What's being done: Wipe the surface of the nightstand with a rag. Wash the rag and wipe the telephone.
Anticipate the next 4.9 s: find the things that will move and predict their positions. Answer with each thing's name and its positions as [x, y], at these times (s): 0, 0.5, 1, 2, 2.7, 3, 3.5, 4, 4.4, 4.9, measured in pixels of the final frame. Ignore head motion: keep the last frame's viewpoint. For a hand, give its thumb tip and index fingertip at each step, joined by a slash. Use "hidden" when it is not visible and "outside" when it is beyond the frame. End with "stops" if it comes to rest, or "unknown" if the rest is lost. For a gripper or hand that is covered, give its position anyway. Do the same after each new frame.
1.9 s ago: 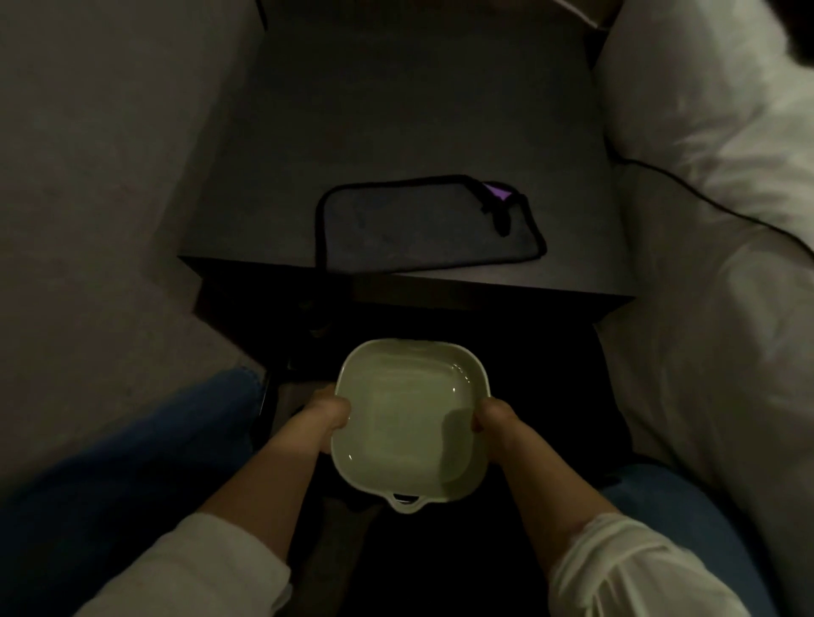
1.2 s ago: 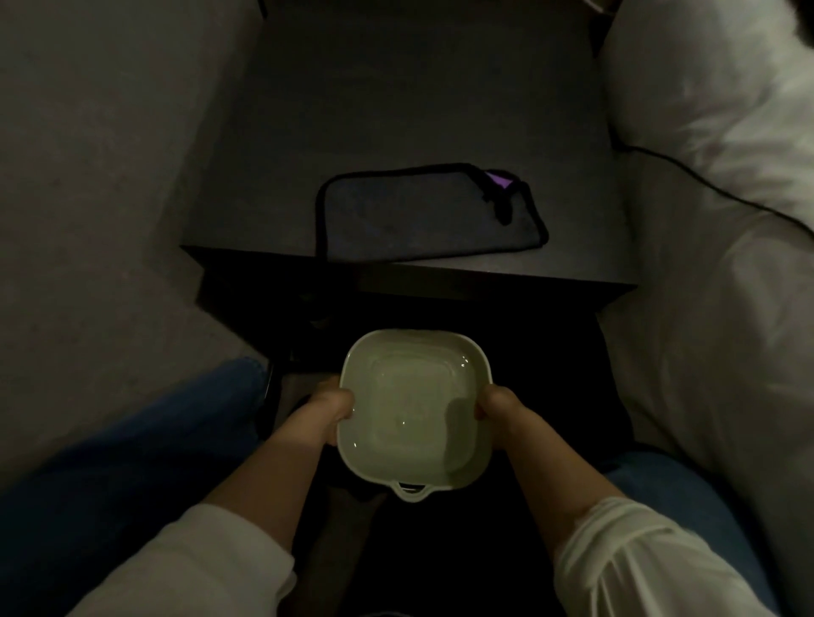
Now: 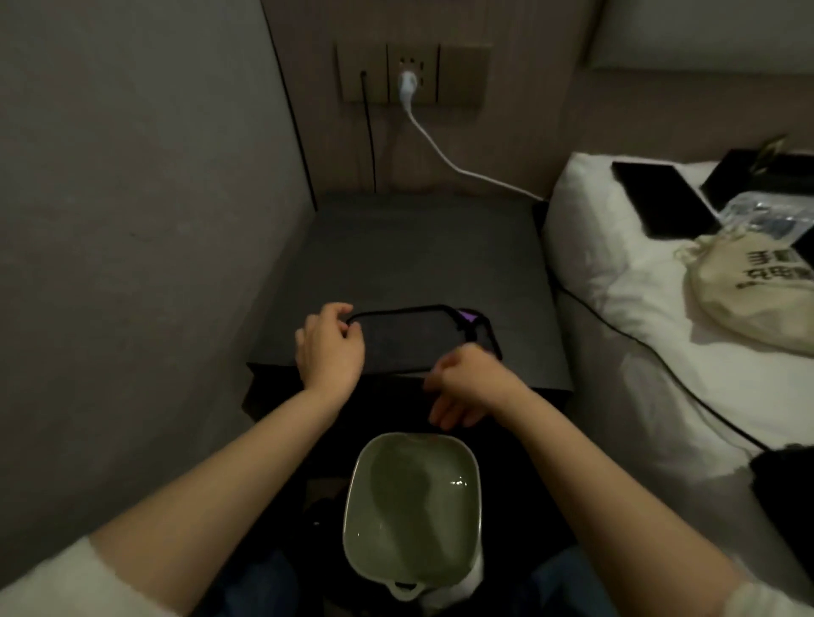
dark gray rag with black trim: [413, 338] [413, 340] [421, 339] [416, 503] [411, 515] [421, 514] [430, 475] [425, 489] [418, 478] [425, 480]
left hand: [351, 320]/[345, 305] [369, 316]/[364, 324] [390, 297]/[377, 259] [411, 534]/[418, 496] [406, 502]/[407, 497] [411, 501]/[411, 485] [409, 465]/[432, 433] [408, 492]/[421, 438] [417, 492]/[418, 508] [410, 508]/[417, 506]
right hand: [431, 383]/[427, 392] [469, 325]/[481, 341] [461, 336]/[462, 300] [435, 489]/[424, 482] [415, 503]/[430, 491] [418, 500]/[416, 500] [444, 460]/[412, 477] [424, 456]/[407, 468] [418, 469]/[413, 465] [404, 441]/[396, 447]

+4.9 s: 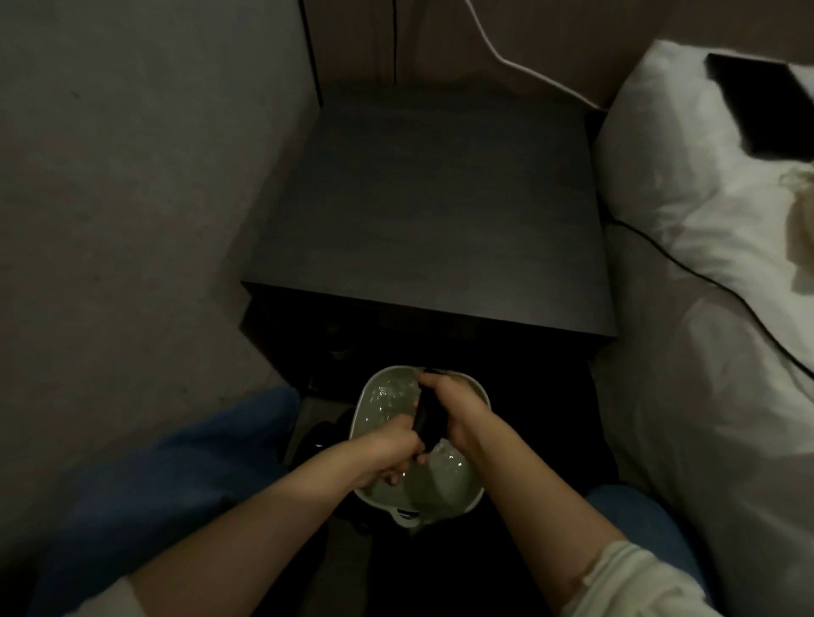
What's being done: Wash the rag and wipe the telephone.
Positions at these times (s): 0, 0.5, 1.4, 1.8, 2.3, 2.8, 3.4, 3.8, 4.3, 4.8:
dark gray rag with black trim: [430, 415] [432, 440] [427, 418] [435, 411] [423, 427] [427, 442] [431, 377] [612, 203] hidden hidden
left hand: [418, 446]/[427, 445] [417, 450]/[416, 454] [435, 421]/[443, 433] [452, 435]/[434, 442] [400, 425]/[407, 416] [396, 434]/[421, 415] [415, 405]/[427, 381] [576, 283]/[643, 165] unknown
right hand: [415, 378]/[405, 383] [433, 407]/[420, 416] [445, 414]/[421, 389] [443, 408]/[436, 384] [421, 424]/[434, 414] [422, 439]/[441, 435] [459, 403]/[458, 340] [600, 305]/[507, 251] [556, 163]/[478, 237] unknown

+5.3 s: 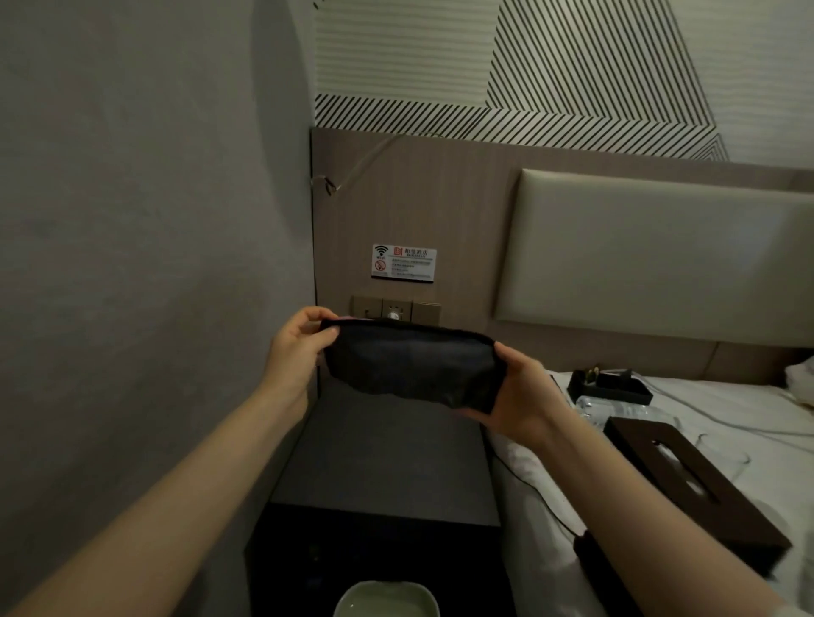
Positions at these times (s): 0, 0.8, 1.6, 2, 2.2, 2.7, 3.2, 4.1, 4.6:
dark gray rag with black trim: [412, 364] [404, 393] [456, 421] [588, 559] [597, 577] [597, 587] [560, 546] [478, 446] [440, 395]
black corded telephone with white keypad: [610, 579] [610, 579] [610, 579] [610, 579] [610, 579] outside outside [576, 523] [534, 470]
left hand: [335, 330]/[338, 320] [424, 301]/[424, 293] [433, 370]/[468, 379] [566, 476]/[596, 498] [585, 517]/[599, 531] [608, 539]/[634, 559] [614, 565]/[606, 564] [520, 442]/[500, 443] [506, 394]/[475, 396]
right hand: [486, 347]/[463, 349] [394, 371]/[391, 357] [480, 390]/[464, 380] [674, 497]/[663, 498] [707, 552]/[706, 563] [686, 558]/[697, 585] [677, 544]/[689, 581] [596, 450]/[589, 477] [562, 411]/[544, 439]

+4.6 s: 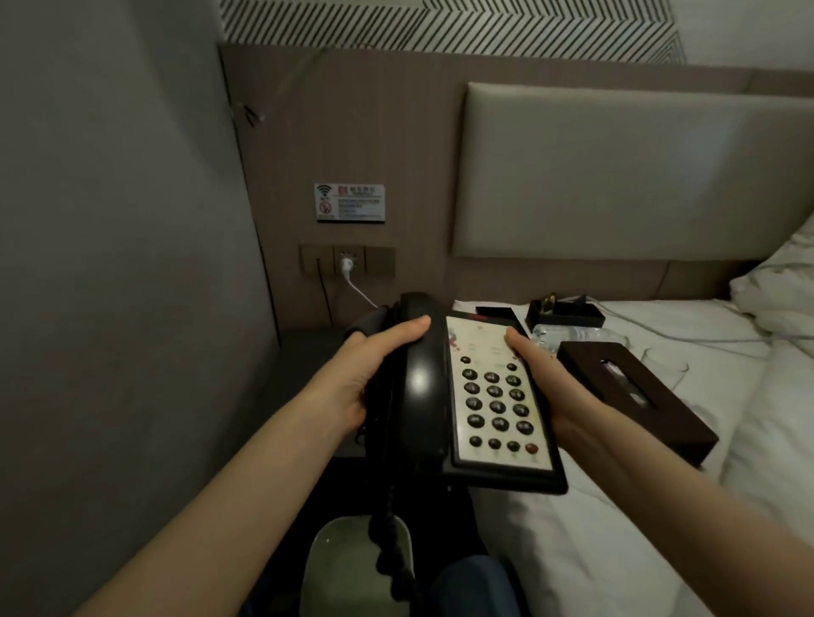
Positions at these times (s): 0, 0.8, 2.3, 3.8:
dark gray rag with black trim: [366, 331] [310, 258] [427, 367] [410, 430]
black corded telephone with white keypad: [471, 397] [471, 430] [469, 407] [483, 429]
left hand: [432, 322]/[408, 330] [327, 251]/[328, 259] [413, 376]/[450, 356] [378, 382]/[425, 378]
right hand: [501, 336]/[484, 366] [499, 372]/[465, 396] [509, 352]/[481, 371] [519, 373]/[488, 390]

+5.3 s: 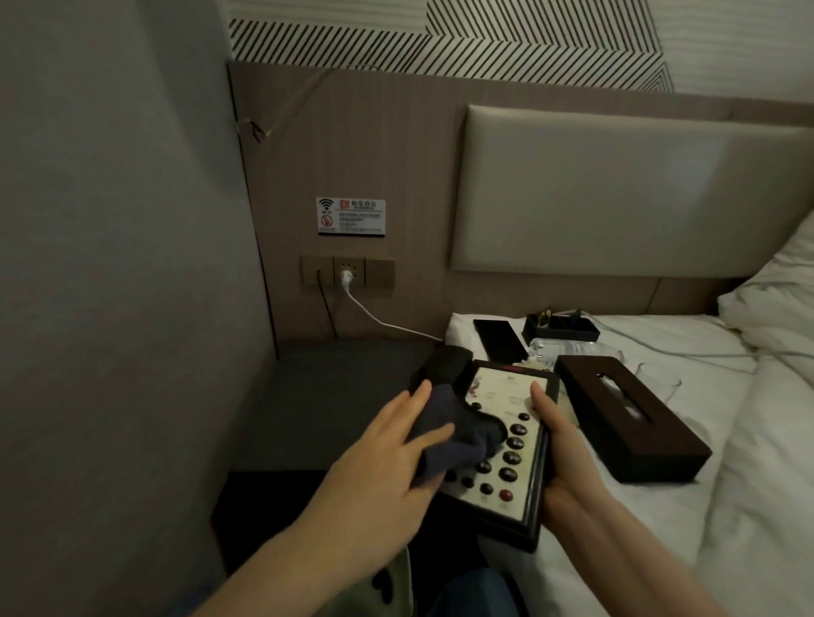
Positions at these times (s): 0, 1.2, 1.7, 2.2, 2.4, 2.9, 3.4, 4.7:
dark gray rag with black trim: [454, 433] [540, 452] [527, 420] [516, 391] [442, 360] [466, 369] [448, 384] [531, 390]
black corded telephone with white keypad: [481, 443] [498, 401] [490, 424] [483, 449] [499, 447] [487, 445] [478, 445] [449, 433]
left hand: [451, 460]/[466, 412] [549, 510]/[557, 420] unknown
right hand: [525, 385]/[489, 400] [578, 373]/[522, 384] unknown

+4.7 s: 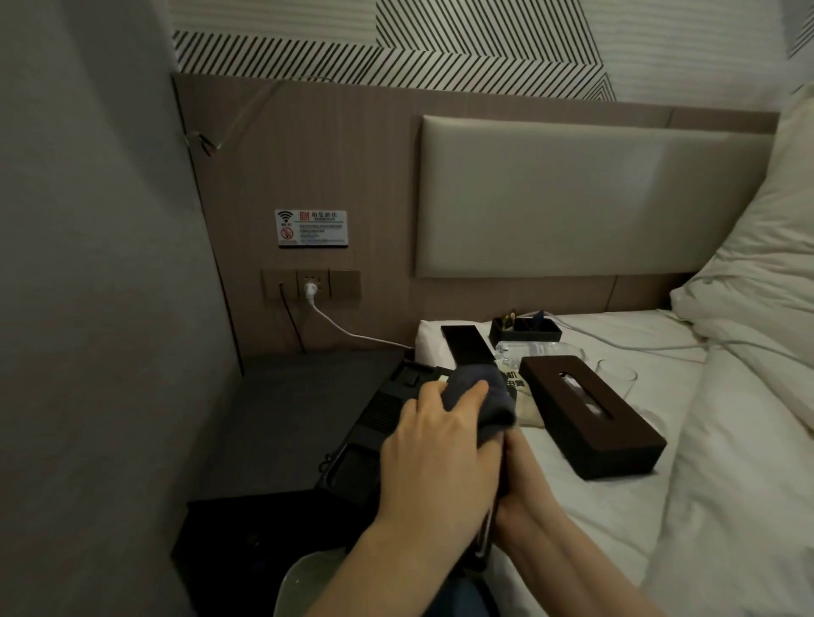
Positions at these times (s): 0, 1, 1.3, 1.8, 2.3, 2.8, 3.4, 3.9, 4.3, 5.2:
dark gray rag with black trim: [481, 397] [468, 385] [458, 377] [413, 356] [415, 420] [411, 409] [387, 470] [380, 446] [349, 408] [457, 392]
black corded telephone with white keypad: [407, 445] [408, 466] [423, 467] [444, 466] [450, 464] [449, 463] [459, 448] [461, 444] [455, 455] [457, 464]
left hand: [499, 418]/[487, 365] [476, 402]/[464, 359] [460, 389]/[466, 375] [409, 351]/[417, 351] [416, 429]/[422, 393] [411, 412]/[415, 389] [385, 492]/[399, 460] [388, 467]/[388, 445] [328, 376]/[351, 371] [466, 424]/[442, 343]
right hand: [492, 409]/[454, 408] [484, 401]/[447, 408] [484, 402]/[450, 408] [506, 405]/[460, 424] [506, 405]/[464, 419] [504, 405]/[464, 416] [512, 395]/[474, 402] [522, 394]/[482, 401] [512, 403]/[470, 411] [486, 402]/[463, 402]

